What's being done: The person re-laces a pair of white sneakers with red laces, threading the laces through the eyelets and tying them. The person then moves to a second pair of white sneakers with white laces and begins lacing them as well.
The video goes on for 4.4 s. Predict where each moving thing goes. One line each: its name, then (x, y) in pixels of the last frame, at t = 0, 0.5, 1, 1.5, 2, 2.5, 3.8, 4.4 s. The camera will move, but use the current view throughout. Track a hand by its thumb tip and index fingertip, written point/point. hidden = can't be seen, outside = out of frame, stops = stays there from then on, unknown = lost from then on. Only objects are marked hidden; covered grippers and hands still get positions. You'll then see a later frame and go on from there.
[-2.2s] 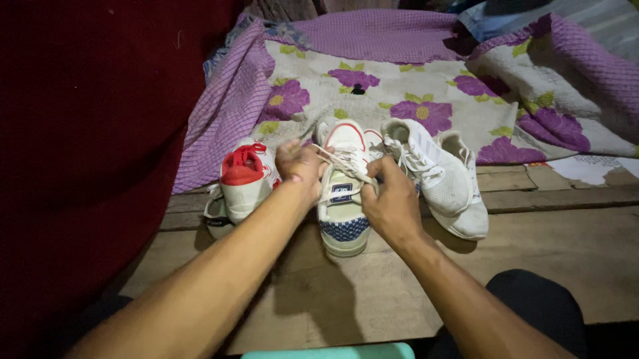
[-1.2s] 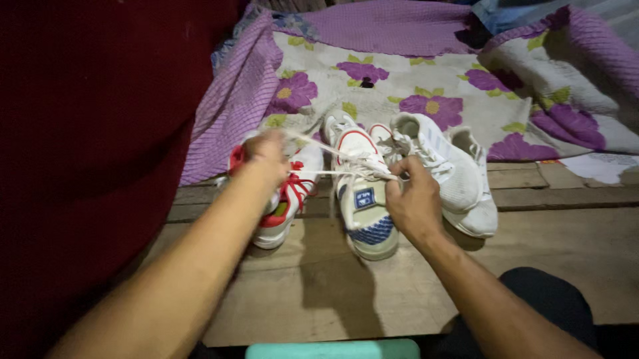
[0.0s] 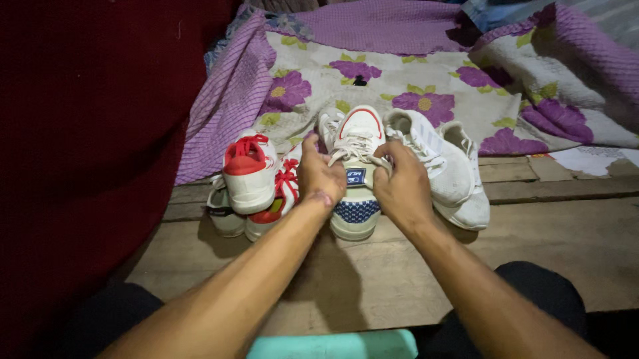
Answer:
white sneaker with blue patterned heel and red toe trim: (356, 173) (348, 180) (344, 165) (346, 177) (351, 183) (344, 184) (331, 184) (336, 188)
white shoelace: (355, 152) (351, 148) (351, 141) (352, 153) (355, 157) (353, 161) (353, 161) (339, 156)
left hand: (337, 162)/(313, 135) (328, 165)/(305, 143) (323, 153)/(302, 129) (325, 159)/(308, 141) (334, 170)/(325, 147) (325, 168)/(315, 149) (314, 166)/(301, 149) (318, 171)/(307, 153)
right hand: (379, 167)/(379, 152) (365, 140)/(365, 137) (363, 154)/(371, 146) (353, 159)/(353, 161) (362, 155)/(369, 158) (369, 151)/(366, 152) (403, 164)/(416, 157) (357, 131)/(351, 138)

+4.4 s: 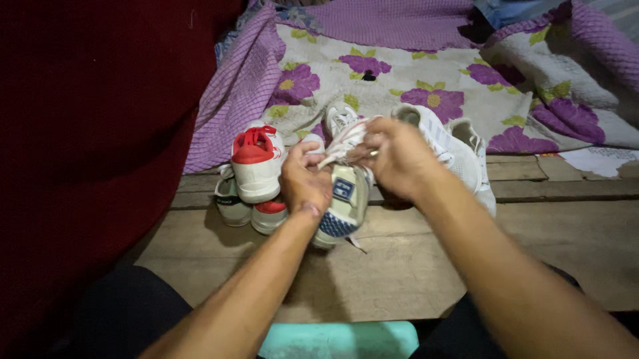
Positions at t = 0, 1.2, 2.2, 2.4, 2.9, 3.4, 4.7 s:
white sneaker with blue patterned heel and red toe trim: (345, 182) (349, 173) (348, 177) (339, 177) (345, 169) (351, 173) (339, 165)
white shoelace: (350, 149) (358, 147) (360, 150) (353, 149) (371, 140) (364, 149) (348, 142)
left hand: (327, 164)/(317, 145) (335, 153)/(319, 130) (331, 155)/(314, 136) (327, 154)/(311, 134) (331, 148)/(313, 127) (335, 153)/(319, 131) (322, 149)/(311, 139)
right hand: (369, 124)/(364, 131) (368, 138)/(368, 133) (382, 119)/(379, 115) (370, 126)/(361, 114) (444, 120)/(449, 121) (392, 124)/(385, 116) (357, 144)/(364, 153)

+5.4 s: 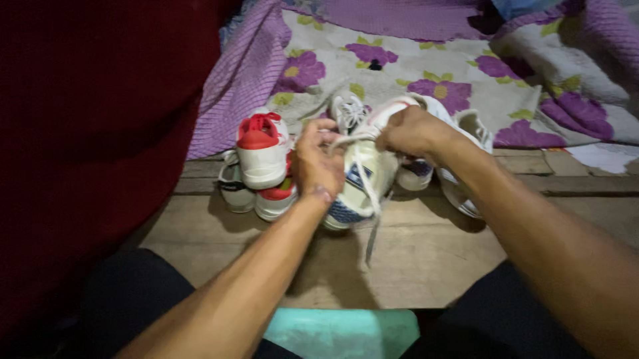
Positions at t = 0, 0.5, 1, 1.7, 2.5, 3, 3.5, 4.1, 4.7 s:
white sneaker with blue patterned heel and red toe trim: (366, 165) (351, 168) (352, 172) (340, 178) (349, 172) (353, 169) (339, 175) (344, 172) (347, 170)
white shoelace: (365, 142) (369, 146) (377, 149) (354, 157) (353, 145) (366, 141) (346, 142) (351, 138) (367, 144)
left hand: (342, 148)/(333, 126) (329, 148)/(321, 126) (332, 156)/(325, 132) (324, 159)/(315, 138) (336, 147)/(330, 125) (335, 151)/(322, 127) (327, 151)/(317, 129) (333, 146)/(323, 123) (331, 144)/(321, 121)
right hand: (380, 144)/(386, 142) (392, 142)/(403, 147) (436, 129)/(421, 139) (363, 170)/(366, 173) (367, 141)/(359, 135) (385, 129)/(381, 131) (359, 140)/(351, 133) (364, 139)/(351, 124) (418, 113)/(421, 106)

